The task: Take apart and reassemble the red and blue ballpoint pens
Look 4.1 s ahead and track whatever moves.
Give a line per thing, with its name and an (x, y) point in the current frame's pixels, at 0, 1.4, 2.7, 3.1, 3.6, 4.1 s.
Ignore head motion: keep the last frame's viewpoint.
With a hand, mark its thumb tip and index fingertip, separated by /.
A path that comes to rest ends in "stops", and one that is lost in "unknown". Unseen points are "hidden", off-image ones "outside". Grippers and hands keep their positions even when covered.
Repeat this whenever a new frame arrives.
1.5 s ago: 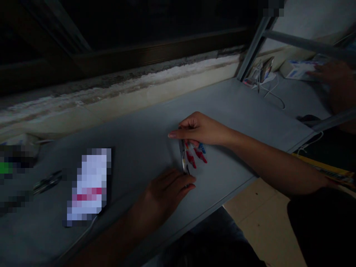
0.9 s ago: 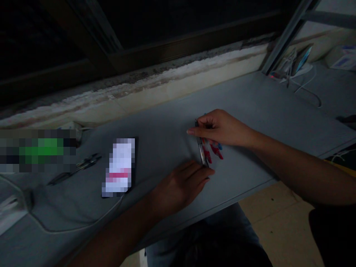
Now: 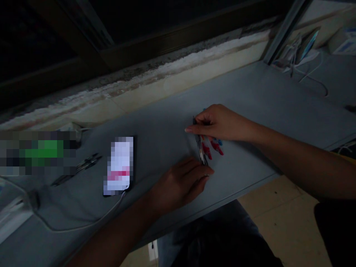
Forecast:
black ballpoint pen: (200, 146) (199, 147) (194, 141) stops
blue ballpoint pen: (216, 138) (216, 138) (212, 127) (208, 137) (197, 132) (193, 140)
left hand: (207, 178)/(213, 176) (205, 178)/(210, 164) (198, 163)/(202, 155) (200, 164)/(204, 152) (200, 164)/(192, 147) (189, 155)/(190, 148)
right hand: (183, 130)/(205, 135) (183, 131)/(204, 137) (210, 125)/(208, 115) (205, 137)/(194, 121) (193, 144)/(199, 132) (184, 116)/(212, 141)

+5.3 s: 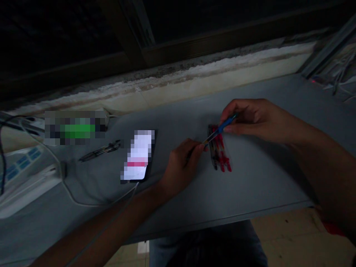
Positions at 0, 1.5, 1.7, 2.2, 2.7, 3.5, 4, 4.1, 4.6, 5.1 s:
blue ballpoint pen: (214, 135) (211, 137) (211, 138) (210, 137) (212, 138) (218, 153) (219, 156) stops
left hand: (203, 147)/(207, 153) (205, 148)/(205, 151) (204, 149)/(205, 151) (205, 147)/(204, 151) (205, 149)/(206, 154) (223, 180)/(226, 178) (224, 186)/(231, 183) (226, 188)/(232, 183) (225, 187)/(231, 185) (228, 191)/(234, 180)
right hand: (221, 130)/(223, 124) (224, 122)/(221, 113) (217, 122)/(226, 127) (224, 121)/(227, 124) (220, 125)/(236, 134) (213, 127)/(224, 136) (210, 131)/(223, 141) stops

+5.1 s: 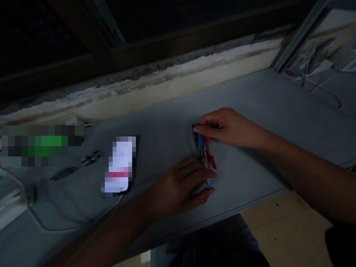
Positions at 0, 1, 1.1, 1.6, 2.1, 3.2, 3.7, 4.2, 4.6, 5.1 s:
blue ballpoint pen: (204, 156) (204, 154) (204, 153) (204, 153) (218, 141) (222, 146) stops
red ballpoint pen: (209, 152) (209, 152) (209, 152) (209, 152) (209, 152) (201, 135) (200, 136) (196, 139) (200, 142) (193, 141)
left hand: (213, 191)/(217, 179) (206, 182)/(212, 176) (206, 182)/(212, 176) (207, 182)/(213, 176) (204, 171)/(213, 159) (208, 174)/(206, 163) (194, 159)/(191, 153) (186, 153)/(189, 146) (185, 153)/(189, 163) (180, 145)/(183, 164)
right hand: (192, 131)/(206, 139) (191, 133)/(205, 140) (192, 134)/(204, 140) (192, 135)/(205, 140) (208, 122)/(217, 125) (200, 138)/(195, 121) (193, 147)/(201, 138) (189, 121)/(209, 144) (192, 132)/(218, 145) (196, 144)/(201, 138)

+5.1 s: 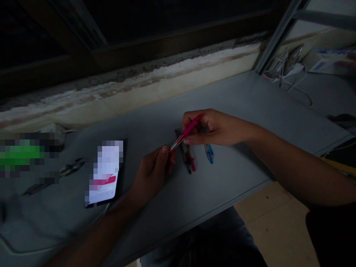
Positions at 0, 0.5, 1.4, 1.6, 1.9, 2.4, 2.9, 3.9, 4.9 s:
red ballpoint pen: (179, 141) (180, 137) (182, 137) (183, 139) (184, 136) (182, 137) (180, 139) (182, 143) (190, 155)
left hand: (168, 146)/(173, 165) (168, 144)/(170, 166) (175, 149)/(177, 166) (177, 150)/(179, 163) (178, 150)/(180, 159) (178, 150)/(179, 164) (175, 149)/(176, 162) (178, 153)/(178, 165) (204, 189)/(198, 180)
right hand: (183, 144)/(188, 138) (186, 140)/(182, 132) (192, 126)/(191, 116) (197, 117)/(196, 108) (195, 102)/(194, 94) (191, 114)/(187, 107) (184, 125)/(193, 123) (184, 124)/(205, 131) (177, 137)/(191, 138)

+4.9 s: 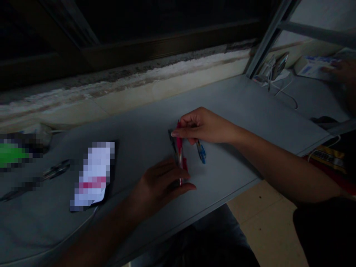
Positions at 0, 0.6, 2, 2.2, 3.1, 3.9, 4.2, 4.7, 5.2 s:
red ballpoint pen: (180, 155) (180, 156) (193, 147) (195, 151) stops
red ballpoint pen: (184, 159) (184, 159) (184, 159) (185, 154) (181, 147) (171, 142) (173, 142) (171, 140) (166, 141)
left hand: (195, 190)/(189, 180) (196, 188)/(190, 181) (181, 164)/(181, 161) (181, 167)/(182, 167) (194, 179)/(180, 150) (171, 158)/(171, 150) (171, 159)/(171, 147) (161, 151)/(168, 157) (160, 150)/(167, 155)
right hand: (168, 138)/(183, 139) (168, 138)/(182, 142) (182, 126)/(188, 128) (174, 145)/(177, 145) (177, 142)/(174, 127) (166, 121)/(183, 139) (173, 109)/(198, 137) (173, 136)/(184, 136) (177, 124)/(184, 122)

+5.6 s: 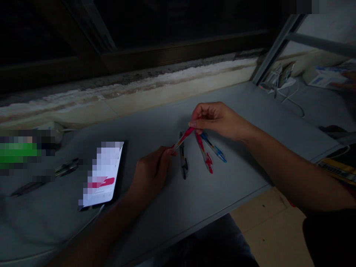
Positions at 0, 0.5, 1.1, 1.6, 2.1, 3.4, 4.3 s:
red ballpoint pen: (180, 142) (180, 138) (181, 142) (178, 134) (183, 142) (194, 155) (194, 154)
left hand: (170, 150)/(175, 156) (169, 151)/(176, 154) (171, 153)/(176, 153) (167, 149)/(173, 151) (169, 149)/(173, 153) (197, 185)/(201, 180) (195, 187)/(201, 181)
right hand: (188, 125)/(194, 121) (198, 112)/(197, 100) (184, 121)/(197, 127) (187, 125)/(191, 122) (187, 124)/(199, 128) (183, 135)/(197, 140) (182, 132)/(197, 142)

